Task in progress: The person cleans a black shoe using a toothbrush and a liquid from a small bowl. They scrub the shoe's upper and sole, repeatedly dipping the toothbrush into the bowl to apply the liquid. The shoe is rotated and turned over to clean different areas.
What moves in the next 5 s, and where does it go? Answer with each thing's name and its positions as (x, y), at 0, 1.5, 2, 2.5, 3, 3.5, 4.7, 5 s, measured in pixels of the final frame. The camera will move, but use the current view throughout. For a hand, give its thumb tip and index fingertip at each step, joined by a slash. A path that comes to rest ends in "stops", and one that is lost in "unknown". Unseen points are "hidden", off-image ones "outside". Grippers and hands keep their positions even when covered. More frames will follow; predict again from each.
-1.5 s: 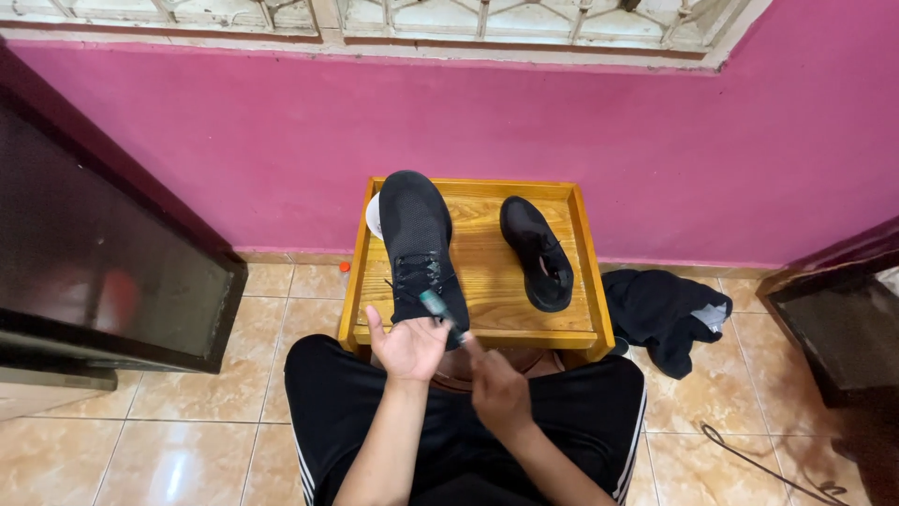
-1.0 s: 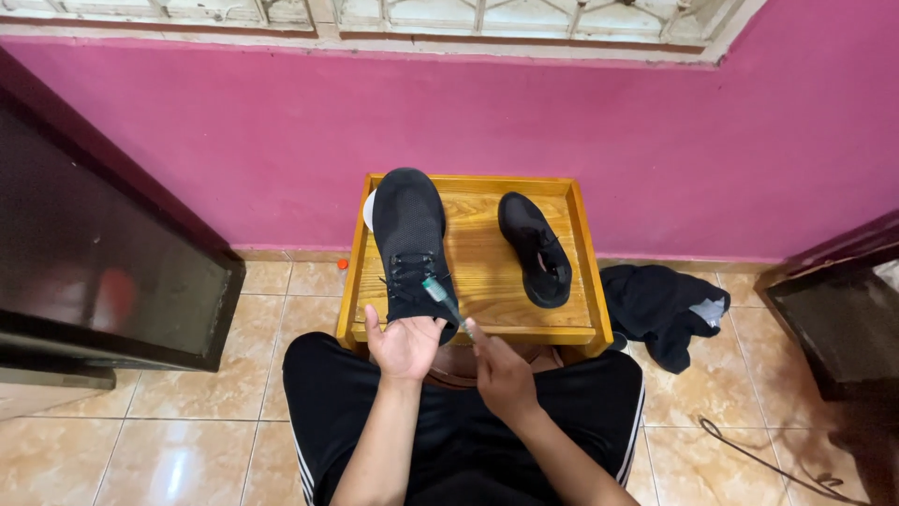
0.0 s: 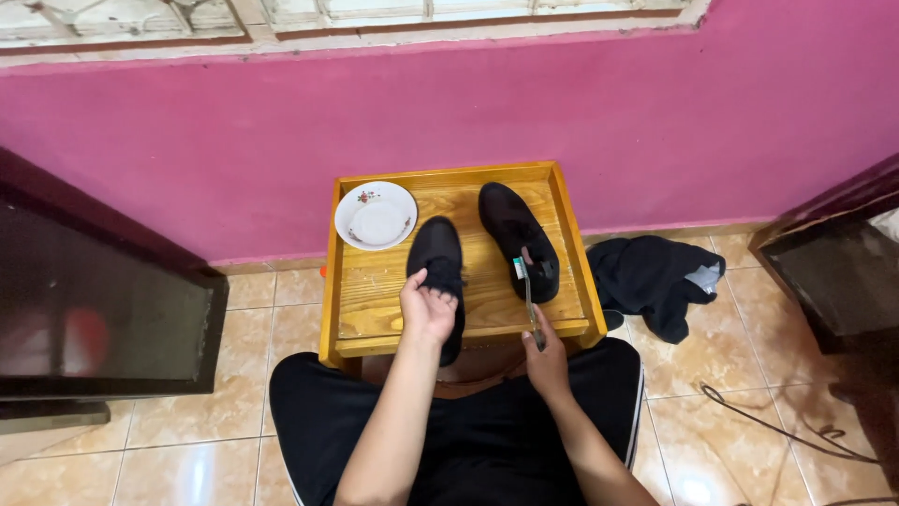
black lace-up shoe: (437, 281) (461, 265) (479, 254) (478, 245) (478, 245) (476, 247) (486, 236) (486, 236)
black lace-up shoe: (518, 240) (542, 261) (529, 257) (441, 299) (395, 309) (399, 304) (373, 309) (371, 309)
toothbrush with teal head: (530, 299) (573, 268) (572, 325) (501, 356) (459, 352) (483, 257) (408, 226) (415, 221)
left hand: (425, 272)/(432, 272) (467, 316)/(458, 313) (487, 289)/(483, 269) (458, 334)/(477, 331) (426, 323)/(419, 332) (396, 323)/(403, 318) (384, 321)/(391, 312) (379, 315)/(392, 303)
right hand: (525, 332)/(532, 302) (550, 296)/(563, 302) (543, 334)/(556, 330) (485, 352)/(492, 355) (440, 389)/(442, 379) (471, 294)/(493, 266) (420, 235)/(419, 224) (427, 229)/(423, 225)

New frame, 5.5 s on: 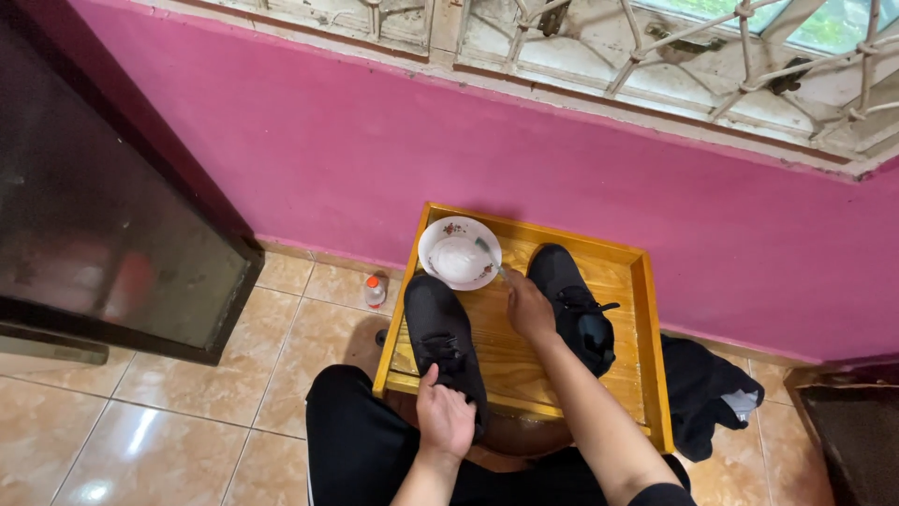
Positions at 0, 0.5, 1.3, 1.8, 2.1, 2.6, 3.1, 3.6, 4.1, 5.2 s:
black lace-up shoe: (444, 349) (437, 339) (432, 325) (432, 325) (428, 327) (438, 326) (400, 335) (385, 346) (397, 352) (441, 354)
toothbrush with teal head: (497, 264) (495, 264) (496, 267) (499, 265) (498, 267) (495, 276) (499, 264) (489, 303) (480, 355) (477, 428)
left hand: (435, 367)/(457, 348) (425, 368)/(448, 341) (411, 367)/(433, 337) (400, 369)/(412, 404) (392, 372)/(403, 406) (357, 373)/(393, 385) (357, 379)/(387, 404) (401, 369)/(414, 367) (424, 403)/(431, 383) (488, 420)/(473, 425)
right hand: (514, 291)/(504, 270) (510, 291)/(504, 270) (510, 294)/(505, 270) (511, 294)/(508, 270) (512, 295)/(507, 271) (507, 297)/(502, 278) (511, 299)/(508, 271) (508, 348)/(504, 320) (517, 391)/(498, 367) (521, 463)/(501, 444)

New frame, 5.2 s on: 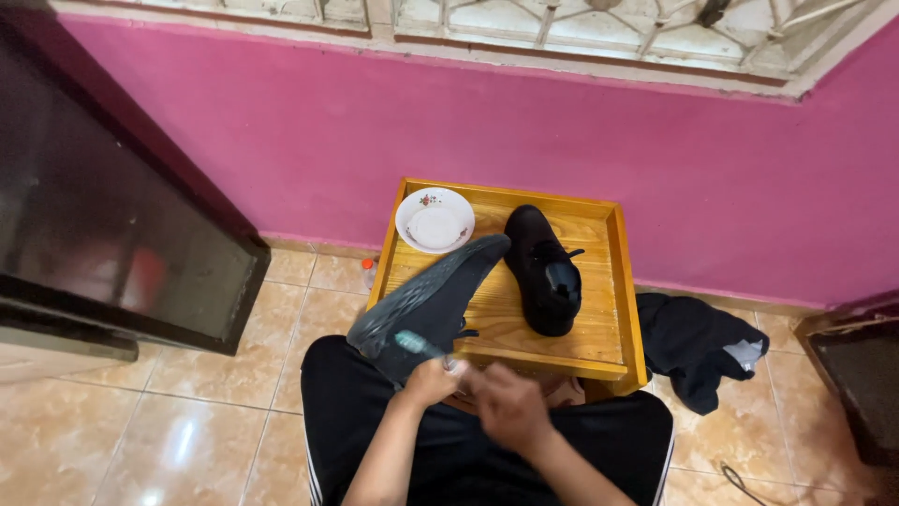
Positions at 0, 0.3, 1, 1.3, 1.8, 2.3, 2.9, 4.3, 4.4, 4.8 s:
black lace-up shoe: (420, 311) (418, 317) (407, 319) (403, 317) (403, 320) (463, 314) (456, 305) (437, 319) stops
toothbrush with teal head: (438, 357) (493, 315) (475, 326) (466, 326) (451, 344) (471, 335) (516, 302) (497, 328) (549, 278) (494, 339)
left hand: (467, 366)/(456, 374) (448, 362)/(449, 359) (432, 367)/(425, 387) (428, 365)/(423, 381) (430, 365)/(428, 374) (423, 384)/(409, 388) (408, 373)/(397, 380) (385, 358)/(391, 328) (384, 354)/(391, 333) (381, 358)/(392, 315)
right hand: (481, 386)/(460, 369) (530, 352)/(526, 367) (503, 359)/(490, 340) (497, 358)/(484, 338) (486, 376)/(469, 365) (505, 363)/(485, 347) (536, 334)/(525, 314) (531, 346)/(514, 335) (573, 312)/(562, 289) (546, 354)/(515, 349)

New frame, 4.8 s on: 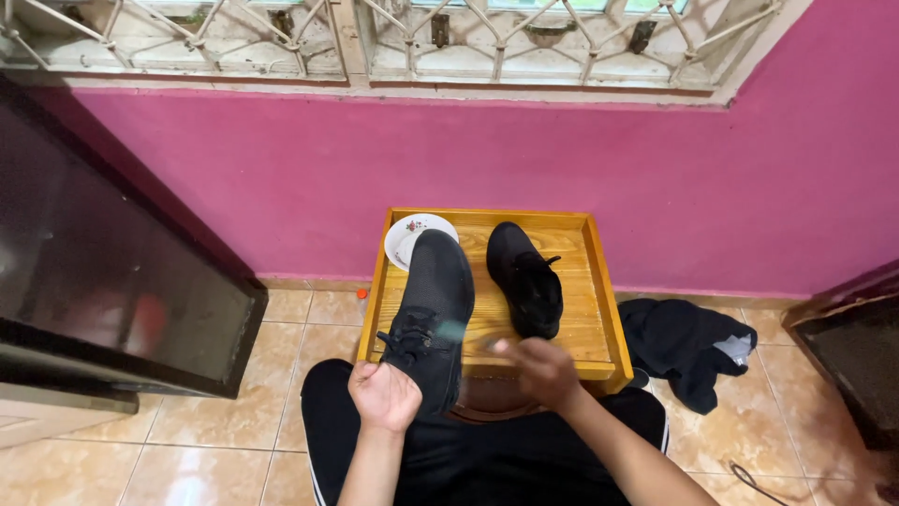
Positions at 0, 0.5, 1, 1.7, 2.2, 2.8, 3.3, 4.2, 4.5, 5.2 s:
black lace-up shoe: (428, 323) (430, 332) (426, 331) (431, 330) (431, 328) (422, 315) (411, 306) (401, 304) (418, 311) (422, 306)
toothbrush with teal head: (480, 340) (523, 276) (513, 293) (544, 291) (464, 380) (472, 384) (489, 375) (491, 370) (517, 351) (471, 360)
left hand: (376, 367)/(385, 326) (378, 369)/(388, 329) (376, 371)/(380, 358) (379, 371)/(388, 346) (378, 362)/(388, 328) (369, 357)/(379, 322) (357, 355)/(366, 337) (345, 361)/(362, 343) (367, 351)/(372, 334) (368, 341)/(380, 321)
right hand: (530, 351)/(500, 347) (544, 307)/(535, 286) (534, 324)/(524, 301) (559, 323)/(552, 303) (510, 394)/(482, 387) (507, 401)/(486, 390) (515, 401)/(502, 384) (504, 400)/(500, 379) (525, 388)/(526, 363) (496, 398)/(483, 374)

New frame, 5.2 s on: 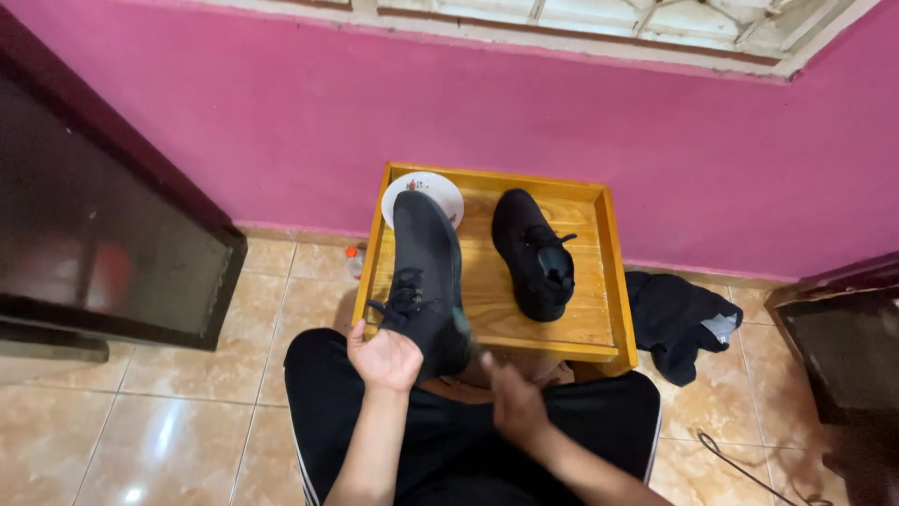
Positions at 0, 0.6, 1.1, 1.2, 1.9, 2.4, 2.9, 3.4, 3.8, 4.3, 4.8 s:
black lace-up shoe: (424, 284) (411, 278) (415, 272) (420, 268) (428, 276) (423, 275) (431, 282) (448, 303) (453, 307) (445, 313) (444, 309)
toothbrush with teal head: (475, 344) (475, 335) (476, 354) (481, 341) (494, 320) (486, 333) (489, 308) (547, 289) (528, 317) (461, 221) (447, 212)
left hand: (364, 320)/(377, 298) (347, 315)/(371, 291) (350, 316)/(371, 286) (355, 317)/(383, 280) (356, 327)/(387, 315) (357, 318)/(377, 305) (356, 321)/(386, 297) (404, 301)/(434, 287) (448, 320)/(439, 321) (408, 360)/(401, 324) (424, 378)/(429, 356)
right hand: (500, 386)/(487, 361) (499, 379)/(489, 347) (502, 386)/(492, 365) (508, 382)/(494, 351) (514, 361)/(507, 335) (512, 371)/(499, 344) (513, 348)/(504, 325) (551, 335)/(555, 308) (539, 356)/(538, 330) (476, 239)/(472, 226) (466, 232)/(459, 213)

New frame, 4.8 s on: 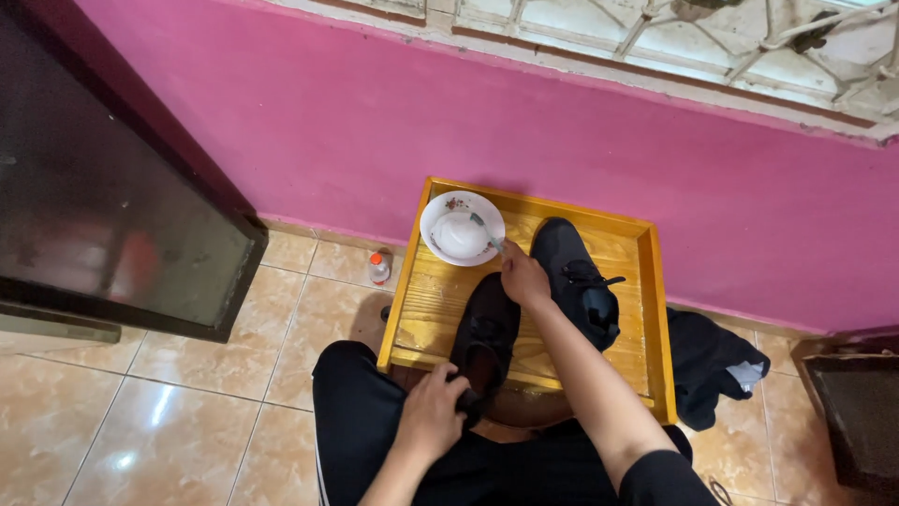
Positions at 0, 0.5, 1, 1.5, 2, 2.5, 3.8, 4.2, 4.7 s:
black lace-up shoe: (485, 344) (471, 329) (466, 331) (476, 338) (481, 339) (486, 335) (477, 325) stops
toothbrush with teal head: (492, 238) (492, 252) (490, 247) (524, 321) (511, 333) (521, 334) (553, 317) (515, 350) (521, 360)
left hand: (458, 416)/(465, 393) (471, 366)/(475, 329) (481, 344)/(456, 307) (497, 383)/(498, 344) (486, 374)/(499, 343) (502, 361)/(486, 327) (476, 350)/(469, 319) stops
right hand: (510, 261)/(503, 239) (508, 271)/(498, 264) (503, 272)/(492, 265) (543, 357)/(534, 354) (538, 374)/(522, 356) (537, 378)/(528, 367) (558, 366)/(555, 336) (536, 393)/(525, 370) (539, 403)/(528, 381)

